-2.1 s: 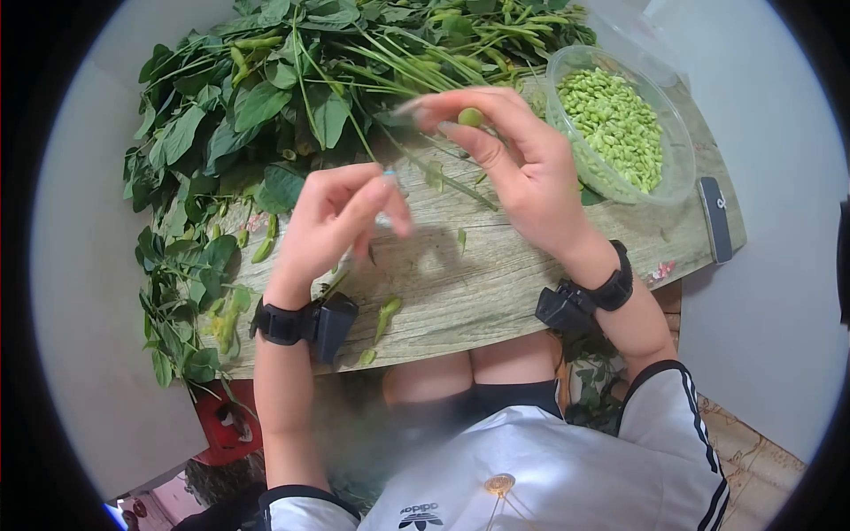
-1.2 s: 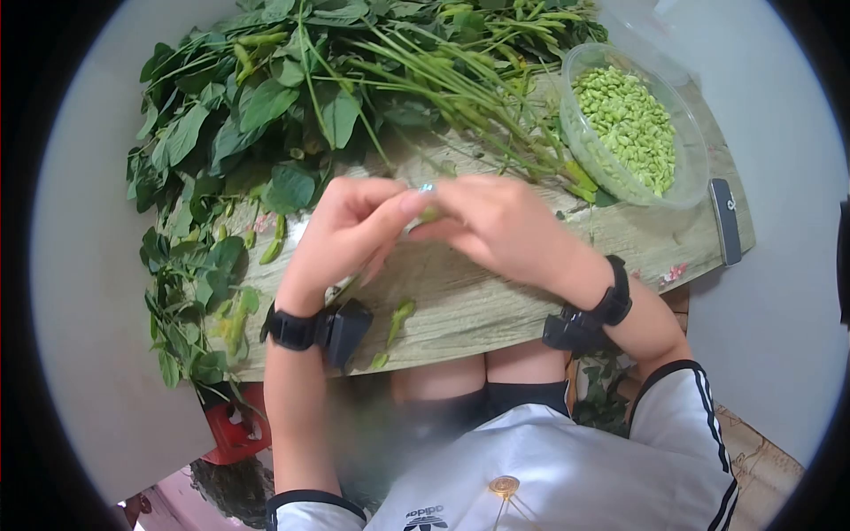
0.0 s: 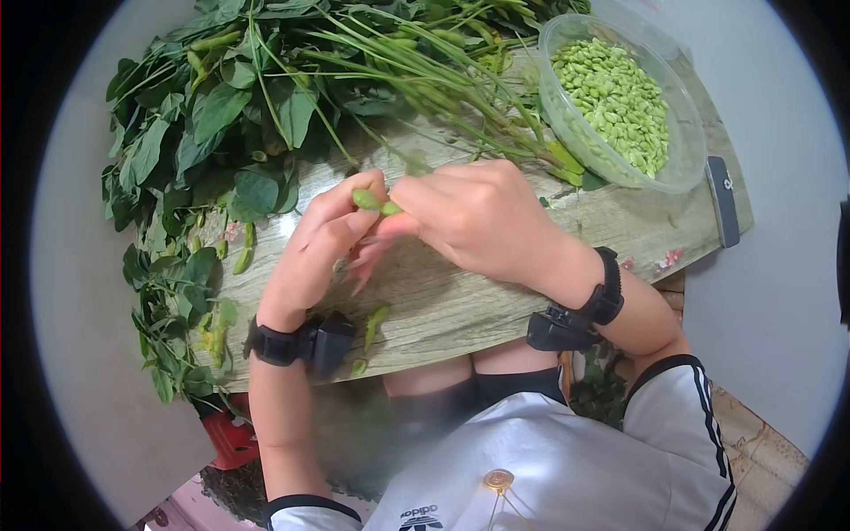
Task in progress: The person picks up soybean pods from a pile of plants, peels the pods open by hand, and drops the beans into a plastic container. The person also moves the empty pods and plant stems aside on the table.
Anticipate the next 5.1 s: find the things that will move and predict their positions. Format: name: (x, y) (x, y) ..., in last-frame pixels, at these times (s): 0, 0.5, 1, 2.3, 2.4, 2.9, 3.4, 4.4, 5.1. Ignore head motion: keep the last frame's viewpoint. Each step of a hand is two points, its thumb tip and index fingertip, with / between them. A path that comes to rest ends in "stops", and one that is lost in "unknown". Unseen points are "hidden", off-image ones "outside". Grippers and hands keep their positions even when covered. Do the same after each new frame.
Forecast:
green soybean pod: (376, 203) (384, 200) (384, 190) (469, 267) (449, 252) (362, 188) (360, 178) (355, 155) (348, 211)
left hand: (374, 212)/(363, 224) (379, 205)/(371, 218) (348, 150)/(371, 208) (450, 272)/(433, 264) (436, 263)/(426, 250) (346, 155)/(356, 198) (340, 147)/(340, 194) (314, 139)/(390, 134) (424, 225)/(442, 257)
right hand: (394, 227)/(419, 210) (393, 223)/(422, 206) (388, 213)/(427, 202) (398, 144)/(411, 213) (399, 143)/(413, 219) (390, 158)/(395, 212) (627, 38)/(641, 102) (432, 129)/(475, 110) (412, 278)/(443, 250)

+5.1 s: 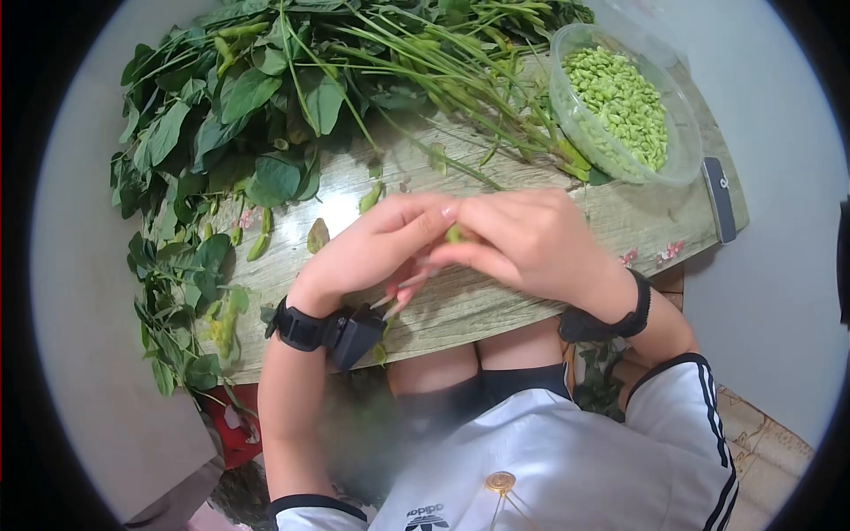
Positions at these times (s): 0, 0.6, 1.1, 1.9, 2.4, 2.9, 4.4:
clear plastic container of beans: (624, 106) (624, 106) (625, 107) (627, 108) (637, 88) stops
soybean plant stem: (522, 122) (522, 122) (522, 122) (522, 122) (510, 120) (498, 119) (511, 71)
left hand: (454, 205)/(466, 239) (454, 195)/(448, 250) (423, 161)/(432, 232) (373, 130)/(418, 195) (217, 106)/(292, 117) (216, 141)/(294, 149) (265, 149)/(325, 174)
right hand: (441, 255)/(471, 229) (460, 256)/(467, 265) (657, 92)/(687, 133) (656, 85)/(655, 113) (456, 196)/(439, 167) (489, 125)/(484, 117) (473, 86)/(504, 69)

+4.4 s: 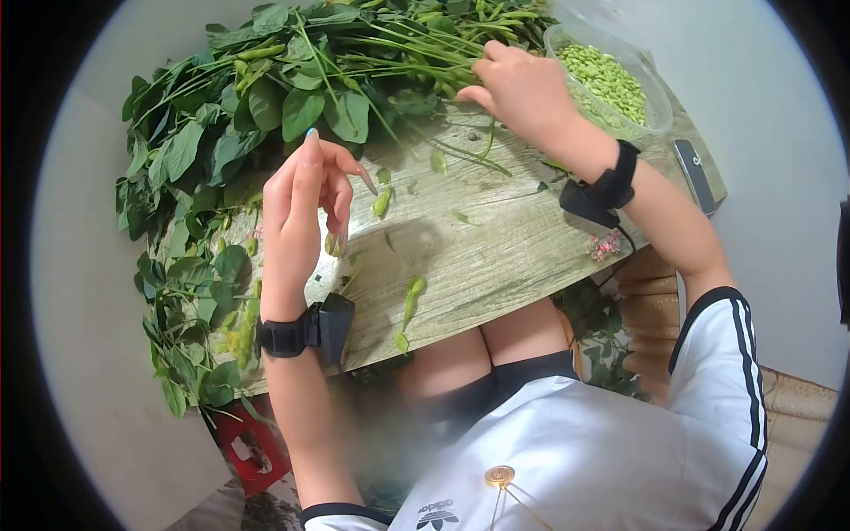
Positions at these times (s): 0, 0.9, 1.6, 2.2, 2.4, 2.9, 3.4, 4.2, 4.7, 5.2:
green soybean pod: hidden hidden hidden (441, 140) (432, 151) (445, 195) (431, 180) (431, 184) stops
soybean plant stem: (494, 82) (482, 79) (516, 99) (517, 92) stops
left hand: (305, 143)/(352, 169) (321, 145)/(364, 176) (319, 145)/(364, 173) (420, 157)/(449, 192) (428, 178)/(456, 183) (426, 177)/(421, 229) (415, 182)/(419, 208) (424, 186)/(437, 205) (427, 177)/(432, 206) (415, 188)/(431, 211)
right hand: (464, 97)/(489, 81) (463, 75)/(465, 64) (493, 69)/(462, 50) (456, 151)/(429, 99) (445, 181)/(430, 158) (441, 222)/(439, 158) (446, 201)/(444, 174) (454, 205)/(445, 174) (455, 207)/(448, 175) (450, 207)/(446, 181)

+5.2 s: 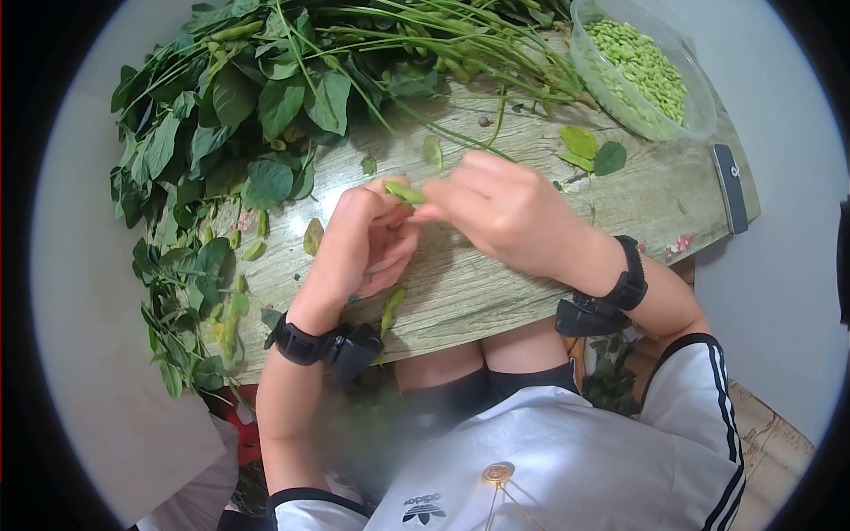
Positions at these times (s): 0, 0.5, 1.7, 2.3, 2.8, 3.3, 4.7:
green soybean pod: (405, 194) (408, 194) (426, 210) (421, 194) (423, 197) (537, 137) (521, 135)
shelled green soybeans: hidden hidden hidden (407, 182) (396, 182) (369, 164) (670, 90)
left hand: (391, 193)/(411, 219) (391, 200)/(413, 215) (424, 199)/(442, 223) (417, 188)/(441, 210) (409, 194)/(423, 207) (380, 171)/(418, 177) (394, 208)/(394, 154)
right hand: (433, 216)/(427, 186) (430, 185)/(414, 207) (436, 176)/(427, 215) (439, 173)/(439, 217) (435, 180)/(439, 198) (548, 127)/(544, 125) (718, 74)/(668, 42)

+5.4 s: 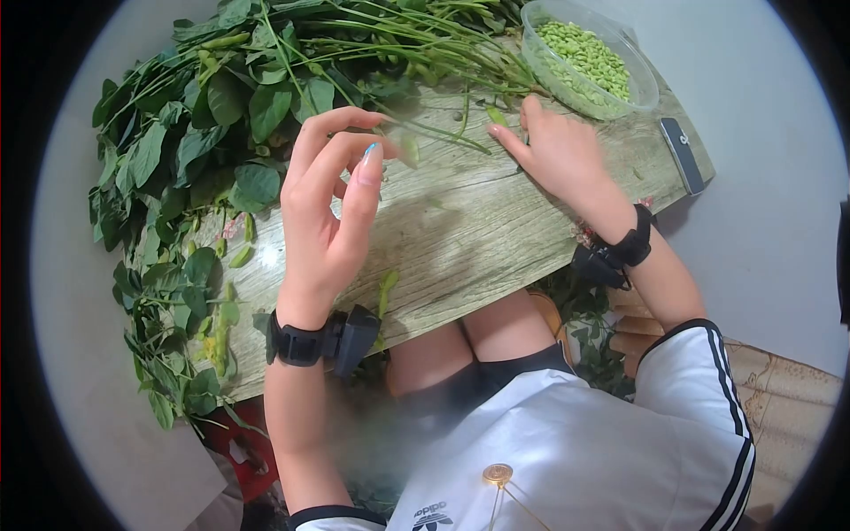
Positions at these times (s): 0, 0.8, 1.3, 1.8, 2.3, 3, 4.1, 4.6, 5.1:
green soybean pod: hidden hidden hidden hidden (432, 35) (383, 142) (397, 153) stops
left hand: (376, 156)/(391, 152) (375, 155)/(386, 150) (384, 131)/(386, 120) (447, 52)/(425, 56) (450, 46)/(445, 70) (356, 140)/(379, 170) (376, 155)/(393, 180) (373, 160)/(391, 186) (370, 164)/(403, 173)
right hand: (505, 132)/(536, 129) (517, 24)/(522, 15) (449, 39)/(435, 12) (431, 37)/(430, 35) (413, 28)/(426, 28) (385, 114)/(414, 114) (408, 187)/(400, 158) (410, 190)/(405, 164) (410, 184)/(404, 156)

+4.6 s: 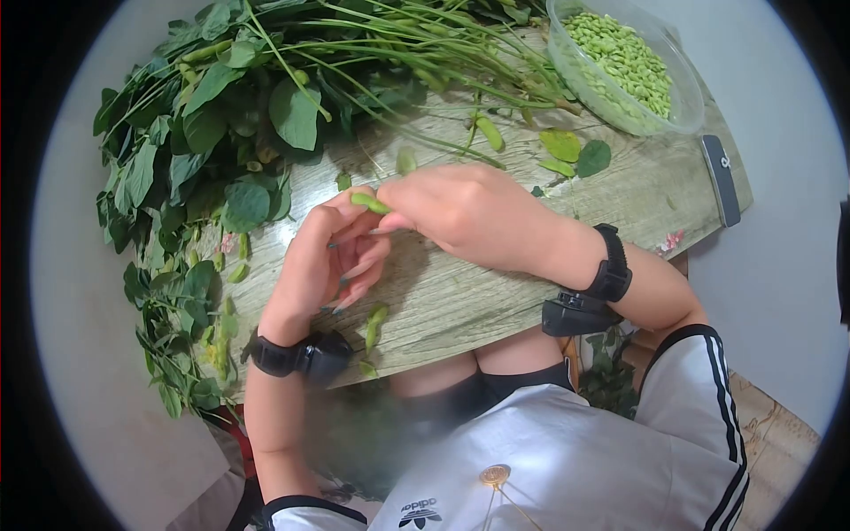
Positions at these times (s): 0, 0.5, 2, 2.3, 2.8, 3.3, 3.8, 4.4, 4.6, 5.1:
green soybean pod: (371, 203) (369, 200) (380, 217) (370, 212) (388, 204) (385, 178) (372, 189) (397, 213) stops
left hand: (350, 200)/(373, 227) (347, 203)/(388, 210) (369, 202)/(392, 214) (381, 199)/(384, 221) (371, 178)/(412, 211) (353, 171)/(395, 183) (355, 171)/(389, 219) (324, 158)/(322, 209) (388, 181)/(375, 201) (559, 280)/(569, 246)
right hand: (398, 228)/(391, 198) (397, 222)/(388, 191) (383, 191)/(400, 224) (387, 187)/(407, 226) (389, 185)/(416, 212) (394, 174)/(417, 179) (387, 192)/(410, 192) (400, 148)/(390, 120) (442, 121)/(370, 191) (566, 207)/(542, 214)

